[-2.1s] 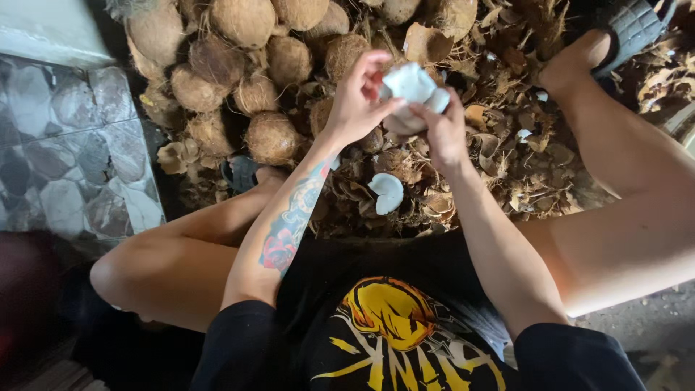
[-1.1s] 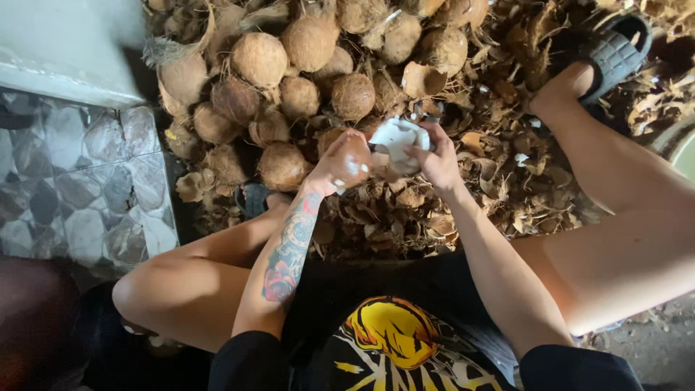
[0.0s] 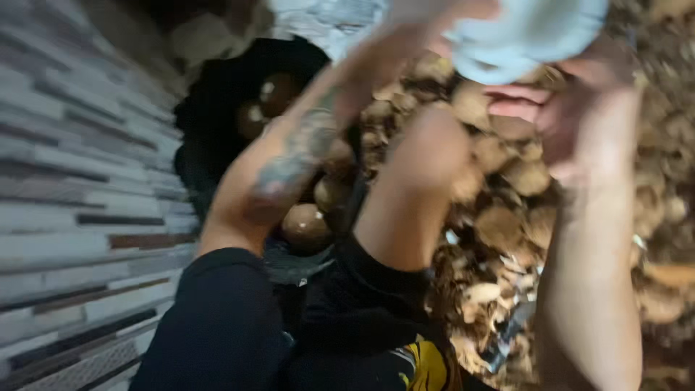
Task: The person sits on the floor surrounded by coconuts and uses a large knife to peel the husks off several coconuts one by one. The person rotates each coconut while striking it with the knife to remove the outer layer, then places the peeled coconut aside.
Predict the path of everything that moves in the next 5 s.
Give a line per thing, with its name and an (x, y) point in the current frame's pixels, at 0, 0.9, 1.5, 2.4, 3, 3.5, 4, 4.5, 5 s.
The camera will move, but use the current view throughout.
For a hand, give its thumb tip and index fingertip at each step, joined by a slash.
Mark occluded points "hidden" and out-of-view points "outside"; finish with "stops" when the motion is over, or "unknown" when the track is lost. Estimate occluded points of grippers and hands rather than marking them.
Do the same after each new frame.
bunch of white coconut flesh pieces: (523, 33) (307, 96) (319, 94) (307, 112) stops
small coconut fragment with shell: (452, 237) (452, 237) (463, 233) (612, 266) (548, 189) (531, 176) (525, 192) (579, 225) (599, 237)
large curved knife: (504, 339) (504, 339) (504, 339) hidden hidden (573, 348) (613, 307) hidden hidden
left hand: (491, 21)/(480, 4) (301, 93)/(278, 83) (307, 99)/(280, 81) (652, 263)/(662, 268) (570, 173)/(575, 184) (547, 155)/(552, 166) (544, 173)/(546, 185) (605, 212)/(604, 226) (626, 229)/(616, 245)
right hand: (556, 68)/(539, 38) (490, 216)/(472, 211) (460, 247)/(465, 237) (607, 273)/(591, 275) (538, 288)/(561, 293) (595, 361)/(599, 354) (591, 325)/(612, 321) (560, 286)/(574, 280) (547, 271)/(563, 259)

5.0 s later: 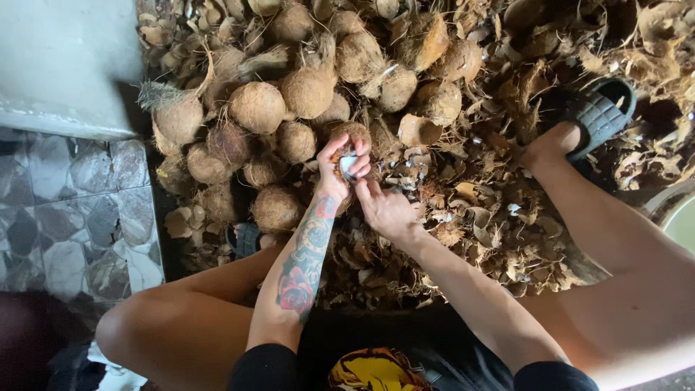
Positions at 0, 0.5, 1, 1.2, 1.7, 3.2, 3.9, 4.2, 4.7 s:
small coconut fragment with shell: (346, 164) (345, 170) (346, 166) (345, 170) (339, 163) (340, 168) (333, 173) (350, 178) hidden
large curved knife: hidden hidden hidden hidden hidden hidden (379, 186) (379, 172) hidden
left hand: (346, 140)/(360, 152) (349, 164)/(352, 159) (347, 159)/(347, 157) (342, 154)/(342, 159) (342, 137)/(350, 152) (347, 159)/(345, 158) (339, 151)/(340, 152) (343, 148)/(359, 154) (309, 148)/(344, 149)
right hand: (370, 208)/(365, 189) (371, 215)/(366, 198) (371, 209)/(365, 190) (369, 209)/(362, 191) (368, 210)/(359, 190) (365, 209)/(359, 196) (361, 201)/(357, 173) (368, 194)/(367, 164) (370, 185)/(364, 161)

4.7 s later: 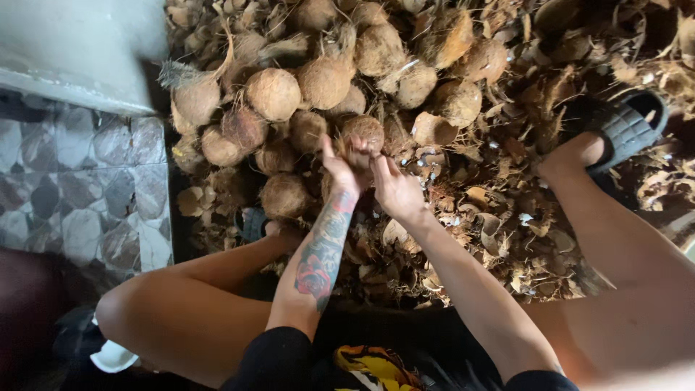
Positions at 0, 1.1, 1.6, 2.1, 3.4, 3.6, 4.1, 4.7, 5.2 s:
small coconut fragment with shell: hidden (350, 158) (351, 160) (339, 161) (115, 146) hidden hidden hidden hidden
large curved knife: hidden hidden (384, 184) (375, 177) (396, 173) (396, 173) (396, 173) (404, 153) (411, 136)
left hand: (320, 140)/(355, 145) (351, 146)/(344, 157) (351, 145)/(345, 159) (329, 152)/(346, 151) (124, 150)/(124, 143) (71, 274)/(66, 294) (111, 346)/(103, 345) (106, 161)/(111, 185) (297, 226)/(298, 180)
right hand: (378, 183)/(374, 158) (365, 197)/(364, 181) (364, 194)/(362, 181) (360, 182)/(360, 158) (333, 81)/(331, 53) (242, 97)/(226, 79) (243, 125)/(229, 95) (399, 153)/(404, 136) (430, 177)/(444, 169)

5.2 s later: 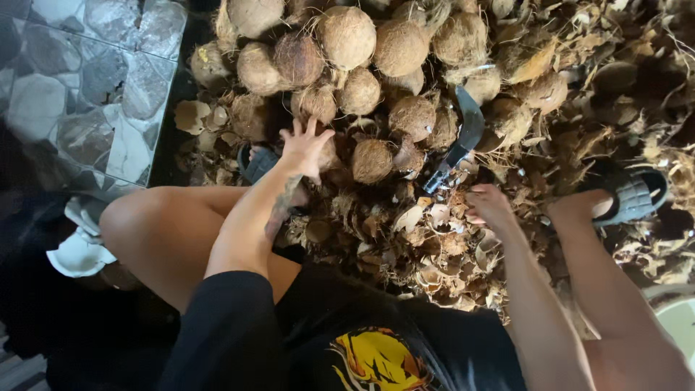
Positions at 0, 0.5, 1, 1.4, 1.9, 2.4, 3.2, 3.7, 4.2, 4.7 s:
large curved knife: (463, 139) (465, 141) (512, 154) (482, 225) (439, 263) (484, 219) (643, 178) (580, 214) (457, 240) (412, 259)
round brown coconut: (319, 155) (329, 153) (375, 134) (381, 172) (369, 185) (372, 181) (406, 242) (382, 186) (373, 169) (377, 185)
left hand: (318, 185)/(335, 139) (351, 169)/(324, 133) (337, 112)/(373, 107) (374, 156)/(366, 154) (360, 168)/(366, 168) (347, 166)/(370, 166) (397, 236)/(432, 229) (352, 156)/(389, 166) (340, 147)/(367, 149) (365, 161)/(372, 160)
right hand: (467, 185)/(477, 181) (429, 168)/(446, 174) (490, 204)/(512, 186) (436, 254)/(433, 253) (417, 274)/(411, 277) (429, 239)/(438, 230) (552, 213)/(540, 213) (542, 205)/(556, 213) (435, 265)/(434, 275) (402, 285)/(397, 303)

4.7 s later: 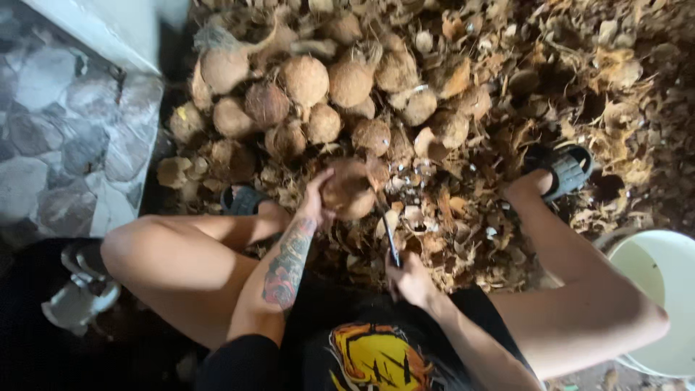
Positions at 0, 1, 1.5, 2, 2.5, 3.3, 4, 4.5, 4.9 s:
large curved knife: (389, 237) (403, 223) (415, 225) (396, 247) (404, 249) (566, 327) (418, 253) (389, 229) (539, 298)
left hand: (333, 167)/(340, 170) (336, 164)/(352, 168) (335, 170)/(351, 165) (319, 171)/(341, 171) (318, 166)/(341, 168) (325, 166)/(342, 174) (327, 171)/(341, 179) (329, 171)/(342, 172) (337, 180)/(350, 181)
right hand: (386, 265)/(385, 282) (381, 292)/(385, 302) (402, 269)/(401, 291) (388, 274)/(395, 294) (399, 272)/(399, 275) (427, 268)/(428, 268) (396, 271)/(401, 269) (389, 269)/(396, 270) (428, 286)/(429, 288)

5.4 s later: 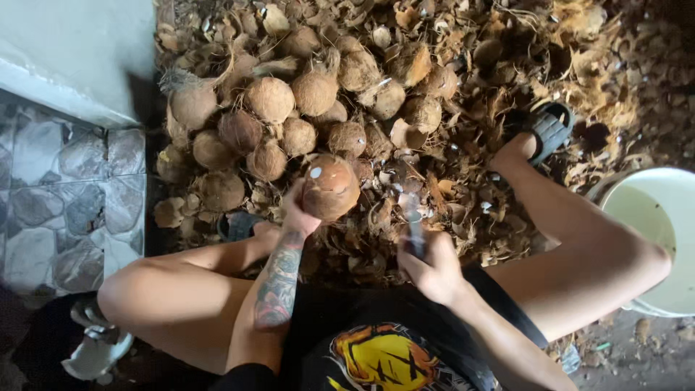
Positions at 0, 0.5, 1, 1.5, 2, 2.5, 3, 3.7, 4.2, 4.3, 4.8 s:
large curved knife: (413, 223) (399, 217) (408, 243) (384, 226) (385, 229) (501, 305) (505, 284) (366, 215) (542, 320) (389, 236) (493, 317)
left hand: (300, 178)/(315, 173) (298, 182)/(325, 181) (294, 182)/(316, 180) (309, 186)/(319, 180) (302, 184)/(324, 182) (298, 194)/(317, 185) (291, 192)/(303, 185) (292, 188)/(303, 179) (314, 180)/(325, 174) (315, 179)/(322, 174) (315, 182)/(327, 180)
right hand: (398, 254)/(401, 275) (399, 258)/(404, 278) (396, 251)/(401, 269) (372, 255)/(374, 259) (388, 259)/(394, 265) (396, 262)/(397, 262) (389, 273)/(393, 270) (384, 266)/(393, 272) (413, 266)/(414, 261) (390, 260)/(392, 259) (394, 263)/(398, 263)

